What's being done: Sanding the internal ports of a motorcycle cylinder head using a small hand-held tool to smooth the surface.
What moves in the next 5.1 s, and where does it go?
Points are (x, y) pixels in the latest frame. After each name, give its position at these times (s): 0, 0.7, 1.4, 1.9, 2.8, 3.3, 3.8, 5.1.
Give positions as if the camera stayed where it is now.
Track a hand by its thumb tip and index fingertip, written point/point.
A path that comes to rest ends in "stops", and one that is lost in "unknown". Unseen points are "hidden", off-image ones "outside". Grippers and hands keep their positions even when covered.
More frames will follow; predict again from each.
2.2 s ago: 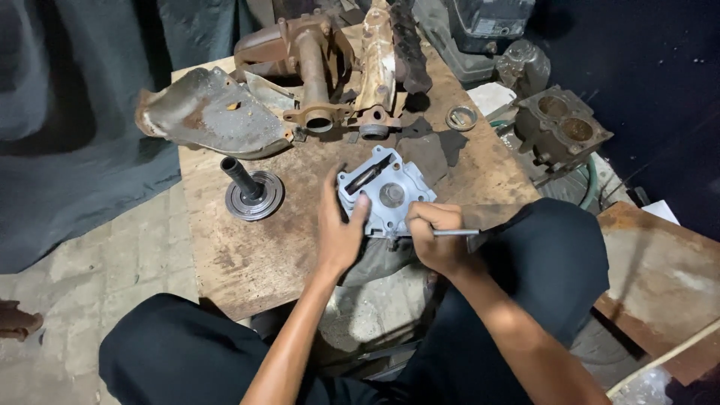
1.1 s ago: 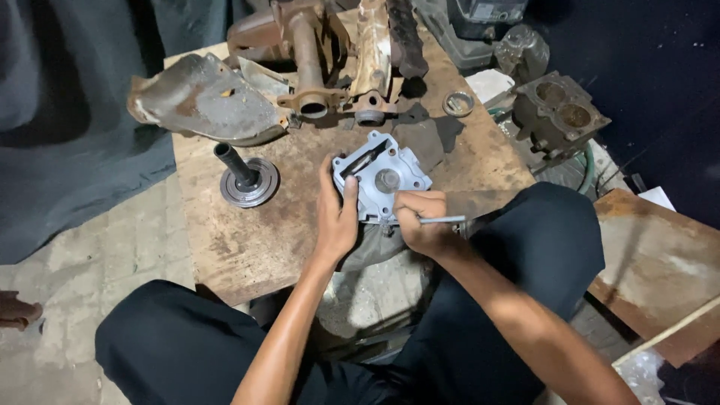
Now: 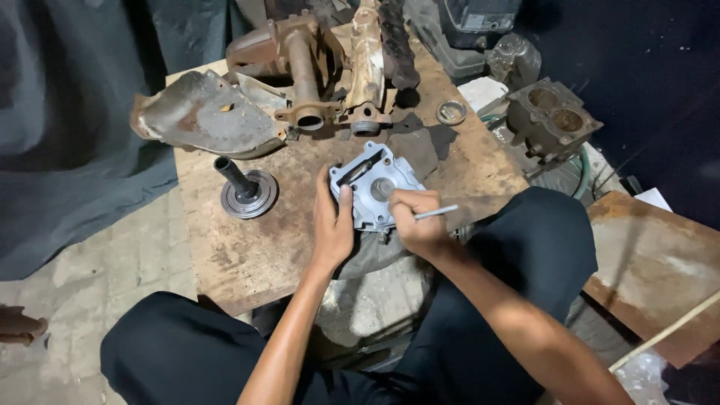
thin metal sanding rod: (425, 215) (424, 213) (428, 201) (417, 216) (424, 200) (423, 205) (420, 205) (442, 243)
right hand: (401, 202)/(400, 223) (399, 201)/(400, 223) (405, 199)/(400, 216) (397, 208)/(395, 228) (397, 198)/(395, 219) (394, 202)/(394, 224) (396, 202)/(392, 222) (413, 221)/(407, 235)

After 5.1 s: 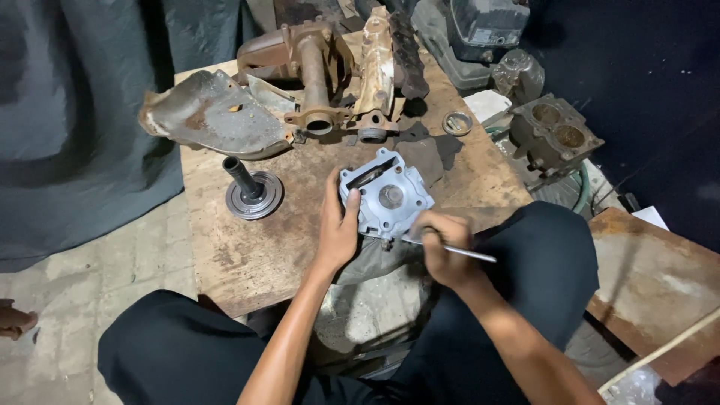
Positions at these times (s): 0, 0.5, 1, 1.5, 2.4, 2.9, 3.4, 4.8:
thin metal sanding rod: (450, 249) (435, 239) (433, 236) (428, 244) (426, 231) (415, 256) (431, 243) (429, 241)
right hand: (422, 226)/(415, 240) (413, 210)/(409, 234) (411, 210)/(409, 234) (397, 214)/(404, 245) (400, 213)/(401, 238) (391, 234)/(382, 247) (406, 213)/(409, 239) (400, 218)/(404, 240)

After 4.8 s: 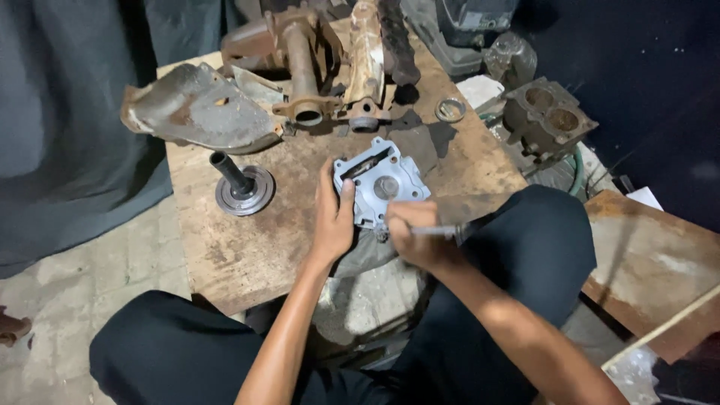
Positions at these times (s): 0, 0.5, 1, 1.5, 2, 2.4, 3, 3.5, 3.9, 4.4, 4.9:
thin metal sanding rod: (423, 231) (423, 219) (426, 226) (423, 230) (420, 231) (461, 199) (445, 167) (428, 203) (400, 207) (398, 183) (402, 197)
left hand: (350, 181)/(332, 158) (346, 183)/(334, 159) (347, 183)/(334, 160) (349, 184)/(332, 160) (350, 187)/(336, 162) (344, 184)/(336, 161) (390, 234)/(337, 170) (384, 244)/(346, 166) (382, 246)/(342, 168) (381, 246)/(345, 167) (388, 241)/(345, 168)
right hand: (393, 208)/(398, 231) (395, 210)/(399, 229) (399, 208)/(399, 231) (398, 207)/(396, 230) (395, 217)/(393, 238) (439, 171)/(410, 182) (426, 165)/(414, 174) (407, 191)/(398, 210) (381, 201)/(362, 215) (382, 176)/(359, 181) (380, 192)/(365, 205)

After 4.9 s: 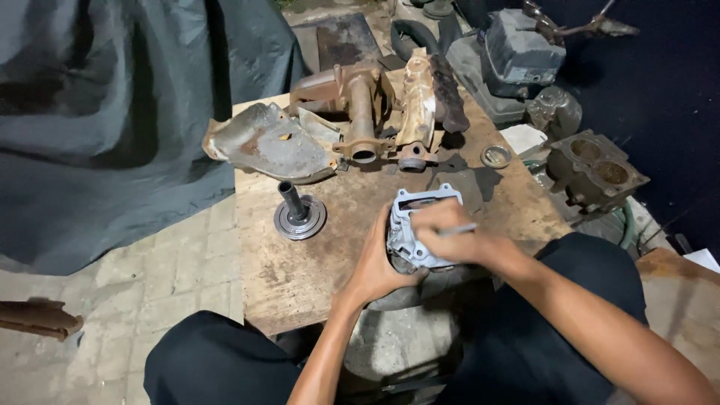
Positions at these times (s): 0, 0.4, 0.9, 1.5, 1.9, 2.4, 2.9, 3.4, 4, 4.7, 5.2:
thin metal sanding rod: (447, 232) (446, 231) (438, 208) (439, 208) (444, 206) (445, 233) (470, 222) (480, 241) (463, 234) (439, 208) (437, 220)
left hand: (432, 274)/(393, 199) (425, 285)/(395, 203) (421, 283)/(391, 204) (423, 280)/(393, 203) (423, 280)/(392, 203) (423, 280)/(395, 202) (424, 281)/(393, 205) (438, 277)/(381, 211) stops
right hand: (426, 225)/(410, 236) (426, 229)/(415, 247) (419, 208)/(407, 221) (419, 217)/(412, 229) (425, 213)/(419, 225) (424, 236)/(405, 242) (443, 208)/(435, 228) (445, 227)/(438, 214) (433, 221)/(421, 238) (423, 223)/(407, 232) (419, 235)/(401, 232)

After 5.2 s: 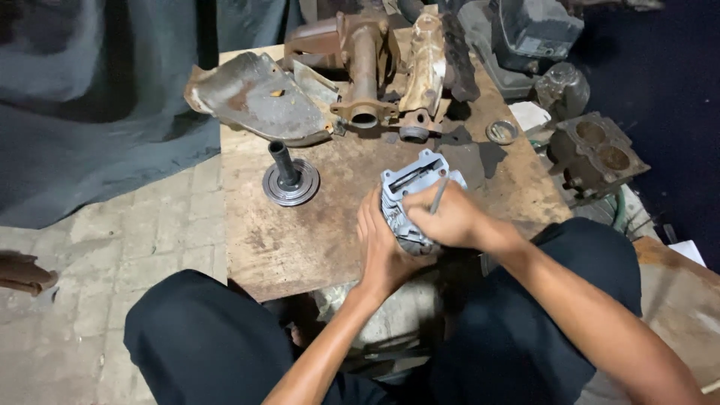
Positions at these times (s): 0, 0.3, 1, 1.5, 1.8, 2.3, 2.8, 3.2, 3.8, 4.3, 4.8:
thin metal sanding rod: (436, 200) (438, 203) (439, 205) (448, 192) (447, 213) (444, 197) (455, 218) (455, 220) (454, 223) (458, 222) (450, 221)
right hand: (417, 215)/(398, 211) (421, 212)/(399, 218) (421, 211)/(409, 226) (426, 193)/(403, 197) (429, 210)/(399, 214) (421, 190)/(398, 194) (430, 212)/(423, 232) (431, 214)/(424, 232) (432, 214)/(423, 233) (433, 200)/(423, 222) (425, 219)/(420, 235)

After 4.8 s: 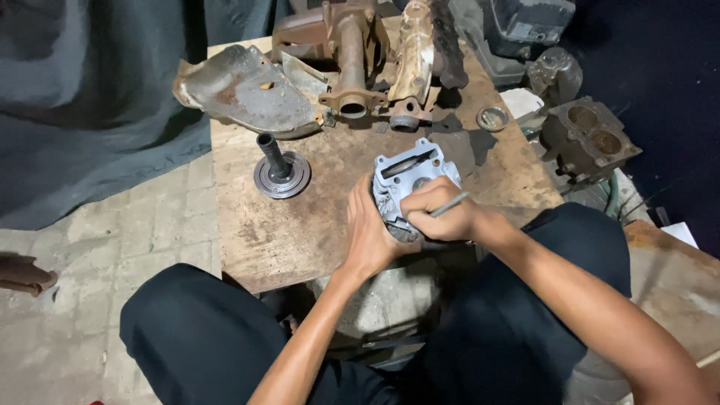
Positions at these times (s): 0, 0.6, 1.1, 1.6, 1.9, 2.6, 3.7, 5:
thin metal sanding rod: (441, 209) (449, 207) (429, 192) (426, 197) (432, 184) (431, 188) (442, 206) (444, 210)
right hand: (416, 207)/(412, 223) (423, 196)/(406, 209) (409, 196)/(391, 194) (405, 203)/(383, 208) (413, 196)/(392, 197) (410, 198)/(389, 202) (417, 201)/(401, 208) (419, 204)/(408, 221)

